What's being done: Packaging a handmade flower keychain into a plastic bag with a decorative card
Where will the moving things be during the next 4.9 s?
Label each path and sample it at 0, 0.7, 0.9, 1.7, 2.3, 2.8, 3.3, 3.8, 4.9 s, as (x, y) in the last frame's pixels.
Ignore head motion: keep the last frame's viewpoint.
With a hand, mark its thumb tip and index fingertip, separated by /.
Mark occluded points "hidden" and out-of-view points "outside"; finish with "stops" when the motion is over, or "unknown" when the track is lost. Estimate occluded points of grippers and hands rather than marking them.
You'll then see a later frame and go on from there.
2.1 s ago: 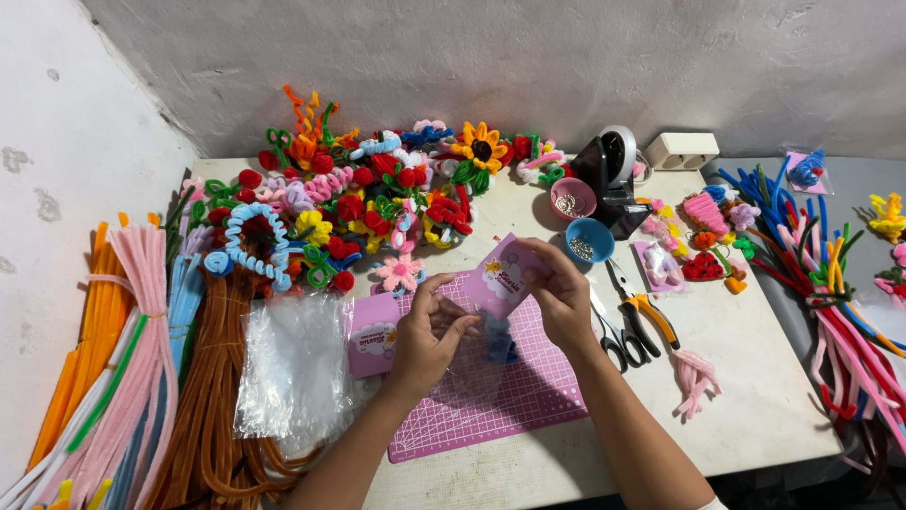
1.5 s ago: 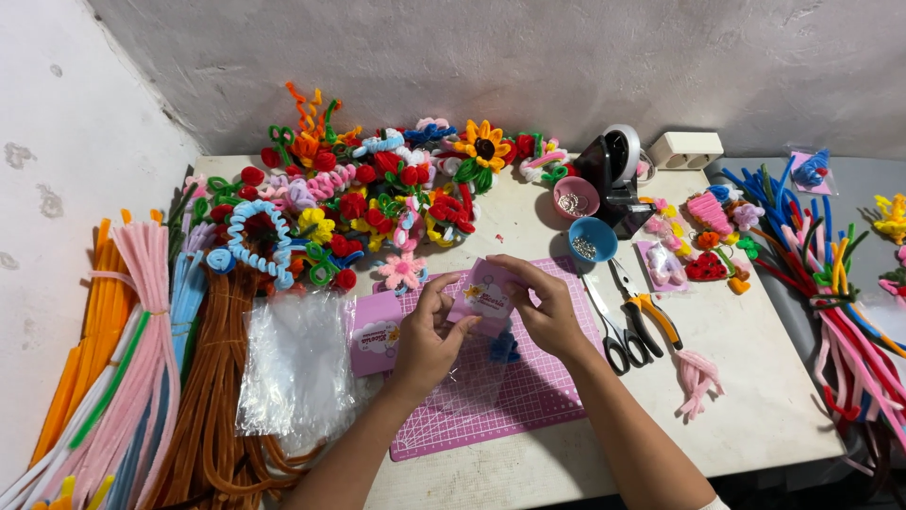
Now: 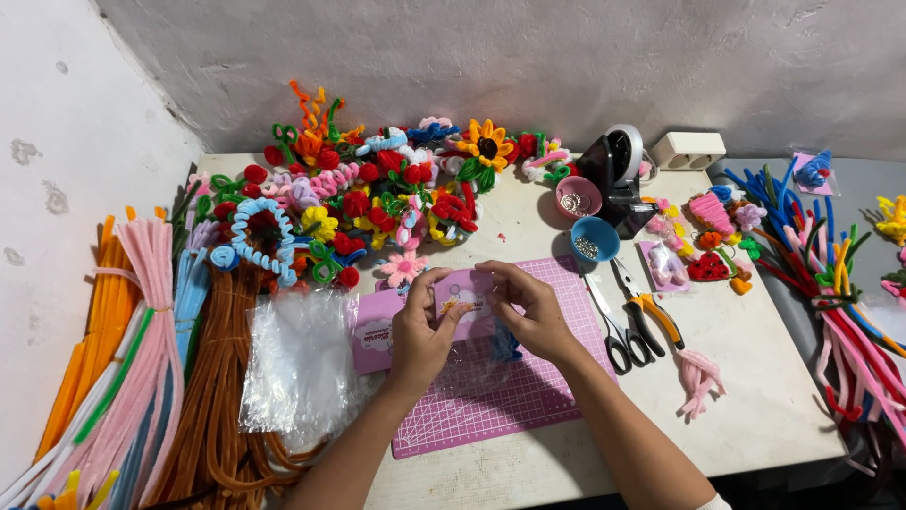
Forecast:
pink printed card with white back: (469, 305) (472, 305) (473, 308) (468, 319) (465, 323) (436, 310) (449, 326) (467, 333) (500, 434)
small clear plastic bag: (470, 354) (474, 347) (472, 344) (471, 342) (468, 331) (441, 319) (453, 326) (475, 333) (503, 432)
blue pipe-cleaner flower keychain: (504, 344) (504, 344) (504, 344) (504, 344) (504, 344) (503, 330) (518, 282) (527, 253) (502, 282)
left hand: (467, 304)/(449, 271) (456, 299)/(447, 277) (455, 296)/(447, 280) (454, 295)/(435, 272) (459, 293)/(453, 278) (420, 287)/(400, 244) (439, 293)/(431, 274) (447, 301)/(443, 282) (477, 356)/(467, 326)
right hand: (491, 298)/(476, 265) (494, 293)/(484, 268) (493, 294)/(482, 270) (482, 303)/(482, 282) (478, 300)/(478, 288) (491, 324)/(499, 295) (507, 287)/(515, 252) (521, 263)/(537, 235) (506, 282)/(505, 270)

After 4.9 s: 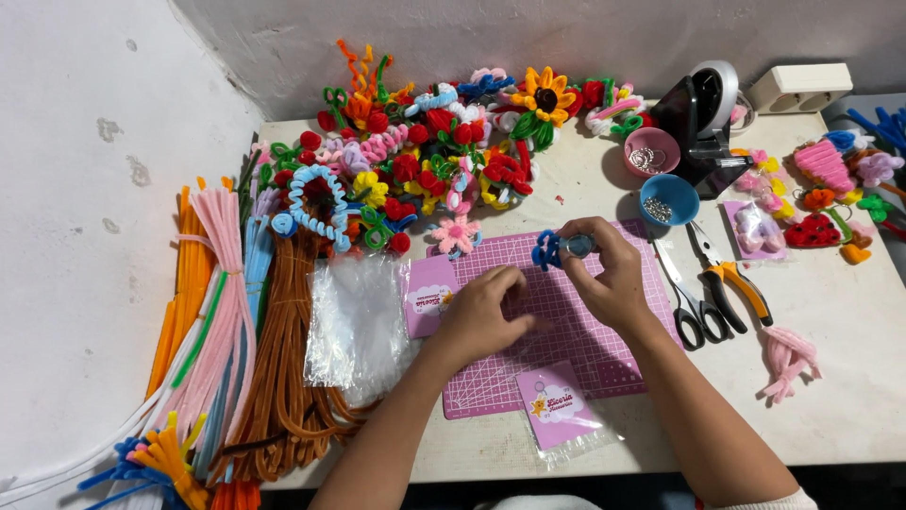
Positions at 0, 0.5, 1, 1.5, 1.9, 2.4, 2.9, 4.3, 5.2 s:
pink printed card with white back: (555, 404) (540, 353) (538, 337) (521, 352) (522, 331) (536, 328) (524, 337) (524, 306) (528, 307)
small clear plastic bag: (558, 402) (543, 355) (541, 337) (527, 348) (525, 331) (538, 329) (526, 334) (525, 307) (528, 307)
blue pipe-cleaner flower keychain: (561, 249) (578, 231) (549, 245) (543, 255) (551, 259) (551, 271) (551, 291) (561, 264) (565, 267)
left hand: (532, 325)/(523, 293) (507, 322)/(526, 303) (515, 290)/(519, 279) (516, 285)/(501, 297) (532, 283)/(525, 284) (527, 278)/(528, 285) (526, 280)/(526, 289) (525, 297)/(532, 257) (528, 283)/(537, 266)
right hand: (565, 248)/(565, 235) (581, 234)/(585, 216) (544, 254)/(552, 233) (548, 259)/(550, 241) (552, 256)/(552, 239) (550, 260)/(547, 253) (535, 311)/(536, 279) (551, 281)/(556, 253) (558, 286)/(557, 256)

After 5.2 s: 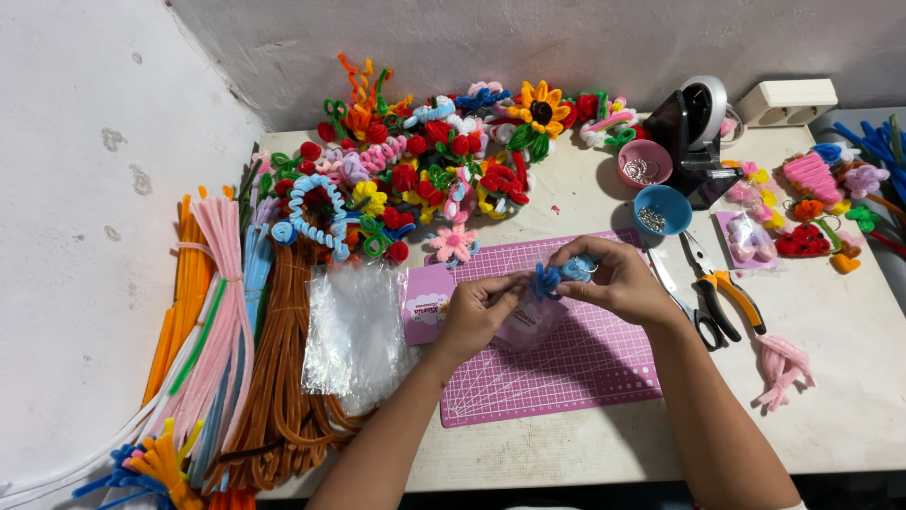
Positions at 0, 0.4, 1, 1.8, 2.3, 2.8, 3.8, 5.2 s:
pink printed card with white back: (525, 315) (535, 327) (514, 306) (527, 312) (522, 315) (525, 304) (522, 290) (522, 268)
small clear plastic bag: (525, 315) (535, 322) (518, 306) (528, 318) (523, 319) (526, 311) (523, 294) (522, 262)
blue pipe-cleaner flower keychain: (561, 275) (560, 283) (553, 284) (535, 311) (532, 309) (534, 307) (537, 297) (528, 268)
left hand: (525, 291)/(533, 274) (529, 306)/(538, 279) (517, 277)/(530, 266) (536, 299)/(527, 276) (534, 294)/(525, 268) (537, 312)/(527, 270) (538, 310)/(519, 258) (510, 246)/(520, 250)
right hand: (554, 293)/(553, 264) (555, 302)/(551, 266) (548, 281)/(542, 273) (541, 274)/(537, 264) (536, 295)/(539, 273) (549, 281)/(550, 271) (570, 250)/(593, 205) (563, 234)/(543, 224)

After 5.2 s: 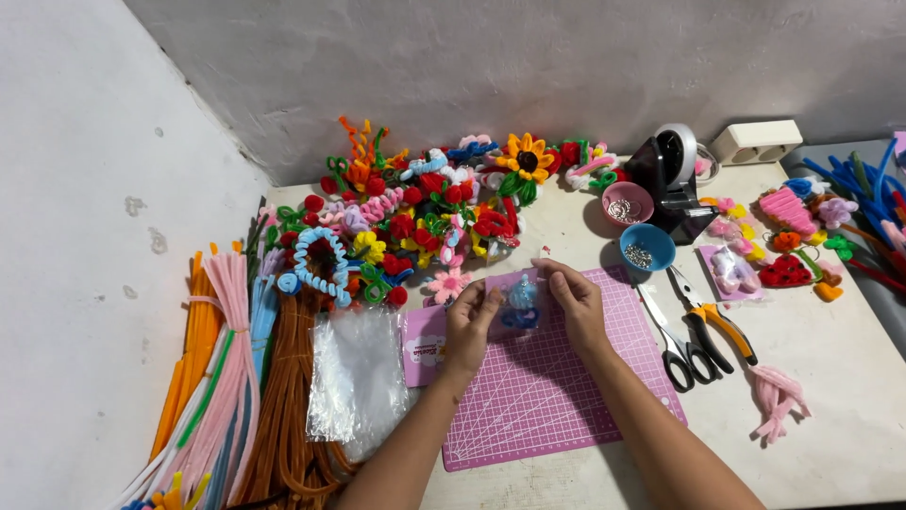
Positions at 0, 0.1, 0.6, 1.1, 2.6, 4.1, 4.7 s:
left hand: (503, 285)/(512, 288) (500, 284)/(511, 287) (489, 278)/(501, 278) (505, 290)/(490, 281) (485, 283)/(497, 285) (485, 284)/(471, 278) (489, 305)/(491, 292)
right hand: (551, 272)/(534, 263) (544, 275)/(532, 258) (545, 274)/(538, 266) (548, 275)/(541, 265) (552, 271)/(539, 278) (546, 283)/(549, 258) (548, 297)/(534, 277)

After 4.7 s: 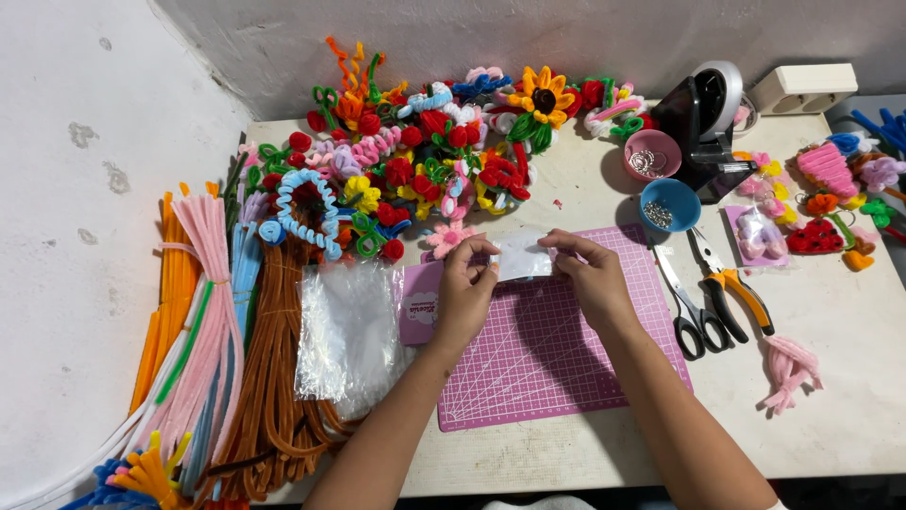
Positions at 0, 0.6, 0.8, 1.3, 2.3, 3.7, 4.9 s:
pink printed card with white back: (521, 259) (517, 254) (521, 241) (524, 238) (515, 251) (526, 252) (523, 261)
small clear plastic bag: (521, 259) (517, 254) (521, 241) (524, 238) (516, 247) (526, 249) (523, 261)
left hand: (493, 269)/(496, 255) (481, 266)/(501, 257) (484, 269)/(510, 261) (502, 267)/(521, 257) (518, 259)/(513, 259) (498, 254)/(510, 276) (515, 267)/(506, 225)
right hand: (558, 261)/(544, 239) (554, 265)/(533, 243) (559, 258)/(540, 234) (570, 247)/(543, 232) (537, 258)/(556, 231) (534, 262)/(570, 195) (534, 268)/(557, 201)

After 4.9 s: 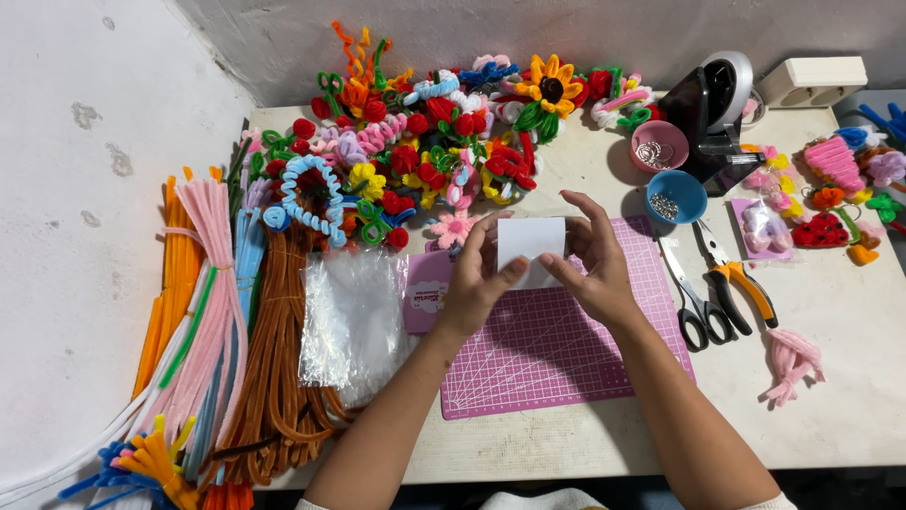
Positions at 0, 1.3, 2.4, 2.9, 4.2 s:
pink printed card with white back: (531, 252) (505, 235) (524, 274) (530, 277) (531, 281)
small clear plastic bag: (531, 252) (510, 238) (524, 268) (530, 271) (531, 276)
left hand: (524, 257)/(514, 216) (490, 232)/(478, 212) (504, 236)/(503, 234) (505, 245)/(507, 237) (512, 246)/(508, 235)
right hand: (541, 260)/(566, 192) (545, 253)/(552, 241) (522, 282)/(524, 255) (522, 284)/(524, 261) (535, 284)/(532, 264)

